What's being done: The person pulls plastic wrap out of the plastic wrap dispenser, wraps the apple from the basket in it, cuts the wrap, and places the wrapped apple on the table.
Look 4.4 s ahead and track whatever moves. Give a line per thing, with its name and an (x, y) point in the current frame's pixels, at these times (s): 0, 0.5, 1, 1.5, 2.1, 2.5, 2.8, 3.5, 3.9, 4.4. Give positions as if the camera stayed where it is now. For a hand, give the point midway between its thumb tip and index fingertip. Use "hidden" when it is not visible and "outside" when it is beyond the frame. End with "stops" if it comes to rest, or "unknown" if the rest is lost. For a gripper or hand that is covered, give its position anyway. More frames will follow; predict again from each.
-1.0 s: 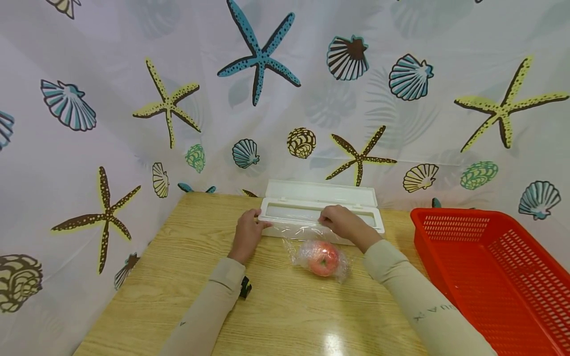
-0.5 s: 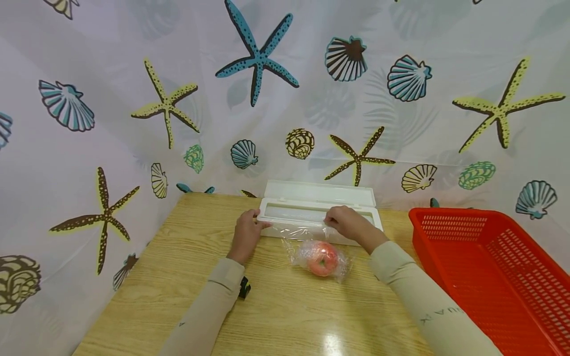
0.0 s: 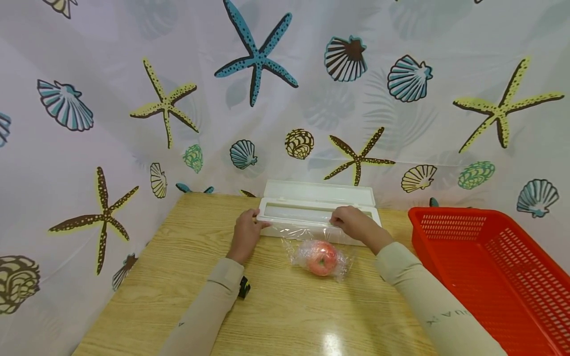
right hand: (332, 222) (338, 224) (344, 225) (351, 225) (362, 226) (365, 227) (368, 227) (370, 226) stops

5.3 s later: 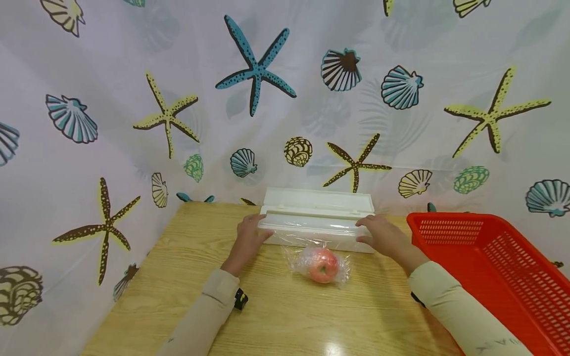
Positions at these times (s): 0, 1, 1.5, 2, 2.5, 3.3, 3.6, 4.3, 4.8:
red apple: (323, 266) (323, 266) (323, 266) (325, 277) (326, 267) (325, 268) (324, 273) (327, 258) (328, 250)
sheet of clear plastic wrap: (307, 249) (308, 263) (308, 269) (309, 276) (310, 264) (315, 266) (313, 265) (313, 257) (313, 246)
left hand: (272, 221) (277, 243) (271, 257) (272, 274) (285, 259) (324, 262) (322, 260) (321, 246) (320, 238)
right hand: (355, 230) (361, 245) (365, 261) (363, 278) (355, 270) (328, 263) (330, 262) (330, 255) (330, 245)

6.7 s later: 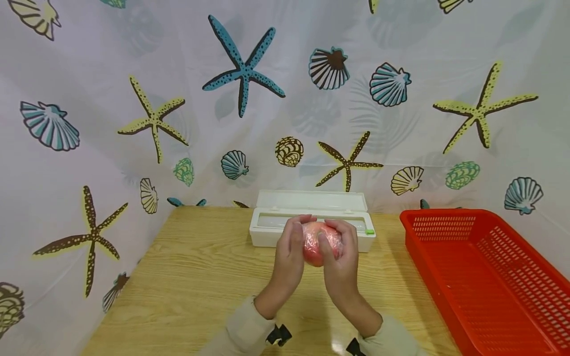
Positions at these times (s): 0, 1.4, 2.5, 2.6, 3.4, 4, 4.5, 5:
sheet of clear plastic wrap: (311, 241) (314, 255) (306, 241) (306, 241) (309, 245) (313, 253) (307, 238) (307, 242)
left hand: (307, 220) (324, 251) (311, 230) (309, 229) (320, 236) (325, 244) (317, 226) (318, 231)
right hand: (322, 226) (331, 223) (319, 236) (318, 235) (332, 221) (330, 225) (322, 228) (325, 233)

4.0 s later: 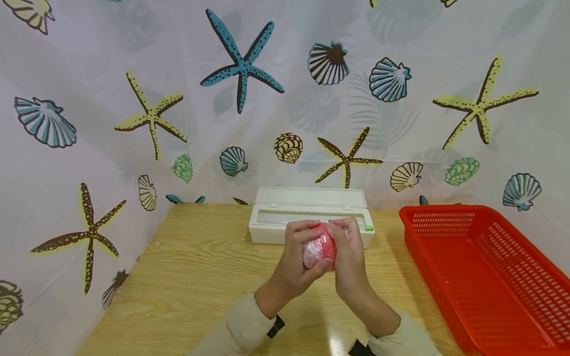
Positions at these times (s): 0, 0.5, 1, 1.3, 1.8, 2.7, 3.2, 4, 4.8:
sheet of clear plastic wrap: (313, 250) (306, 235) (307, 239) (309, 237) (313, 251) (305, 235) (304, 239) (307, 245) (306, 239)
left hand: (324, 241) (317, 223) (318, 228) (320, 229) (330, 246) (317, 224) (315, 227) (317, 237) (318, 230)
right hand: (330, 222) (321, 225) (325, 230) (327, 226) (333, 222) (320, 225) (322, 232) (328, 220) (323, 220)

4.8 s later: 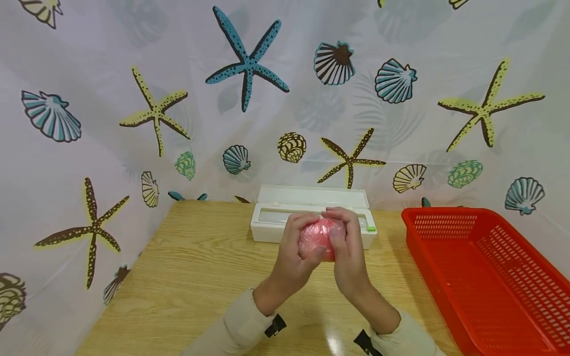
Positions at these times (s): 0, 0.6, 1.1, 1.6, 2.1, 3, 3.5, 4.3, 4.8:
sheet of clear plastic wrap: (310, 238) (308, 236) (310, 243) (311, 248) (305, 234) (309, 238) (314, 251) (305, 240) (306, 242)
left hand: (322, 229) (319, 224) (321, 235) (322, 238) (315, 223) (319, 228) (327, 248) (318, 230) (319, 234)
right hand: (327, 220) (322, 226) (330, 217) (331, 223) (326, 215) (328, 219) (328, 219) (321, 230) (325, 225)

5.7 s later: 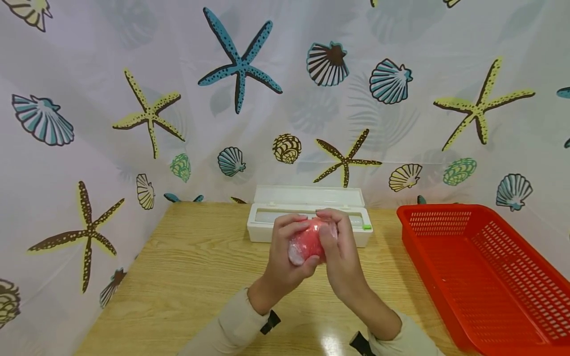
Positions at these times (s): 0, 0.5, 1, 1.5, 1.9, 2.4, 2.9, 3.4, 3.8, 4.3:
red apple: (311, 241) (308, 236) (310, 243) (313, 249) (310, 245) (306, 237) (308, 241) (313, 256) (310, 249) (308, 241)
sheet of clear plastic wrap: (300, 247) (295, 239) (300, 244) (304, 252) (300, 247) (294, 237) (297, 240) (304, 262) (301, 253) (297, 239)
left hand: (313, 235) (309, 226) (313, 242) (314, 244) (312, 237) (307, 227) (310, 230) (321, 255) (316, 244) (310, 228)
right hand: (318, 219) (315, 225) (321, 218) (320, 223) (317, 217) (311, 225) (316, 226) (319, 225) (315, 219) (309, 228)

